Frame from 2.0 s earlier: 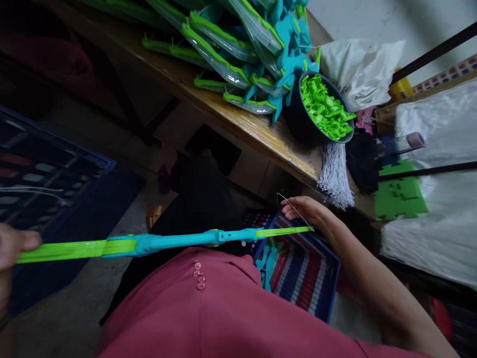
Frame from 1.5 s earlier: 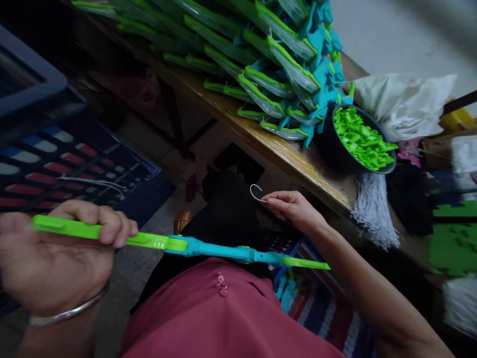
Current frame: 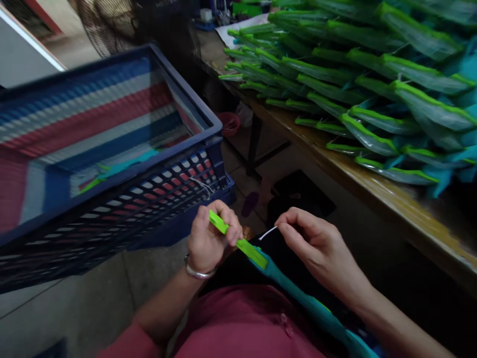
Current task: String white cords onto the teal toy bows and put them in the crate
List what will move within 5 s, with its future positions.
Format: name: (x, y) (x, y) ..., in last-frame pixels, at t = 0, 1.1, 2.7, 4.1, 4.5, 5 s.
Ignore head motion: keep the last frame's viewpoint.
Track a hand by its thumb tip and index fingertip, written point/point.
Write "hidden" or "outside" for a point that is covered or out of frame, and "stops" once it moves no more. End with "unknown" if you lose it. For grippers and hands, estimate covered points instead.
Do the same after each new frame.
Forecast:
teal and green toy bow: (317, 310) (215, 248) (232, 261) (282, 286) (287, 288) (290, 288)
white cord: (268, 233) (228, 246) hidden (285, 245) (292, 251) (294, 255)
left hand: (203, 201)/(226, 226) (203, 231)/(223, 247) (240, 203)/(256, 197) (262, 201)/(264, 206) (263, 200)/(262, 209) (271, 206)/(262, 213)
right hand: (279, 221)/(277, 234) (245, 239)/(239, 251) (248, 212)/(247, 207) (268, 200)/(271, 210) (272, 203)/(275, 215) (285, 209)/(277, 218)

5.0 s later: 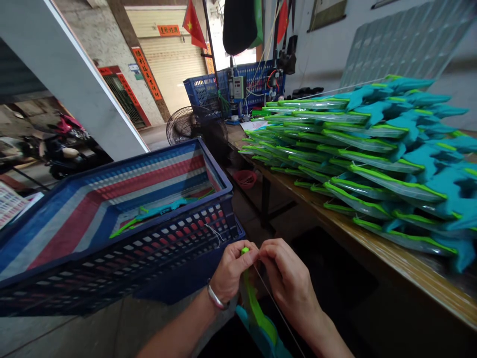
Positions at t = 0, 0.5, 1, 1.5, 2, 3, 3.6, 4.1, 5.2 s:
teal and green toy bow: (271, 341) (270, 341) (269, 346) (277, 357) outside outside outside outside outside
white cord: (274, 301) (272, 300) (263, 293) (268, 310) (272, 313) (283, 322) (283, 323) (294, 331) (292, 335)
left hand: (258, 252)/(254, 260) (257, 252)/(254, 261) (253, 251)/(253, 258) (256, 253)/(253, 260) (256, 255)/(254, 261) (261, 254)/(255, 265) (259, 254)/(255, 263) (262, 258)/(258, 270) (265, 260)/(262, 265)
right hand: (266, 255)/(260, 262) (265, 252)/(264, 258) (259, 257)/(252, 255) (263, 256)/(258, 260) (261, 258)/(258, 255) (273, 264)/(274, 270) (267, 262)/(263, 265) (286, 267)/(278, 266) (268, 257)/(267, 264)

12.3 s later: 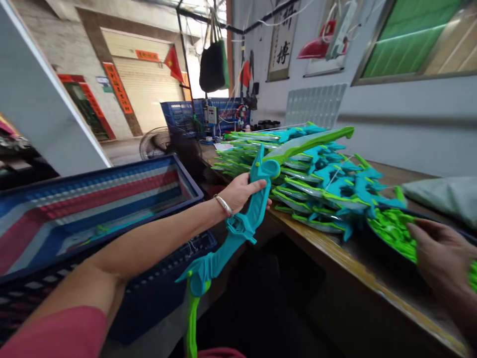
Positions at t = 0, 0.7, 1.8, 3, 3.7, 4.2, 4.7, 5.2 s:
teal and green toy bow: (242, 227) (251, 231) (265, 270) (251, 303) (253, 304) (257, 306) (237, 307) (201, 210)
small green plastic cap: hidden (266, 239) (275, 258) (252, 309) (256, 305) (247, 305) (239, 306) hidden
left hand: (275, 179)/(263, 181) (262, 177)/(252, 181) (264, 281)/(273, 271) (244, 322)/(246, 311) (252, 323)/(248, 311) (255, 322)/(252, 312) (233, 320)/(246, 280) (209, 192)/(218, 185)
right hand: (398, 217)/(398, 220) (269, 245)/(271, 241) (281, 265)/(278, 257) (255, 300)/(251, 303) (254, 301)/(257, 287) (256, 305)/(255, 293) (360, 241)/(358, 241) (397, 232)/(403, 236)

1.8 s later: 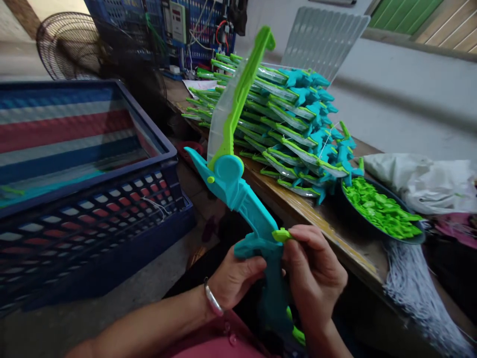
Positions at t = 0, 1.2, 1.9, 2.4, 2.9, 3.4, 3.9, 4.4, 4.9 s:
teal and green toy bow: (265, 247) (235, 264) (237, 264) (240, 264) (221, 268) (175, 173) (231, 208) (235, 231) (235, 239)
small green plastic cap: (281, 236) (238, 271) (239, 264) (231, 266) (222, 267) hidden hidden hidden hidden
small green plastic cap: hidden hidden hidden hidden hidden hidden (357, 195) (260, 235) (241, 250)
left hand: (267, 261)/(272, 245) (229, 281)/(230, 271) (236, 280)/(232, 270) (238, 277)/(234, 268) (218, 281)/(228, 243) (185, 149)/(198, 139) (218, 207)/(244, 180) (233, 234)/(244, 213) (236, 251)/(242, 224)
right hand: (287, 243)/(286, 236) (241, 263)/(237, 266) (238, 262)/(240, 248) (239, 263)/(238, 254) (339, 206)/(335, 206) (358, 197)/(360, 199) (359, 190)/(362, 196) (264, 228)/(253, 227) (247, 242)/(242, 246)

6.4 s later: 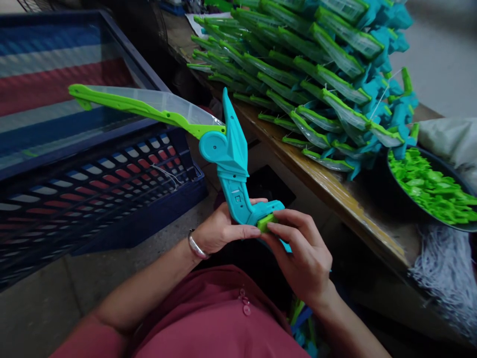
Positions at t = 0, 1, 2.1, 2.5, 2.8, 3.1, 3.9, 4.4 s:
teal and green toy bow: (259, 216) (257, 215) (240, 221) (234, 224) (239, 245) (248, 253) (213, 268) (193, 272)
small green plastic cap: (266, 223) (261, 223) (235, 225) (225, 225) (233, 244) (245, 248) (210, 266) (190, 272)
white cord: hidden hidden hidden (473, 263) (429, 256) (366, 247) (245, 271) (269, 241)
left hand: (264, 235)/(269, 202) (264, 228)/(263, 210) unknown
right hand: (267, 231)/(267, 230) (263, 219)/(266, 212) (442, 253)/(450, 259) (473, 261)/(476, 266) unknown

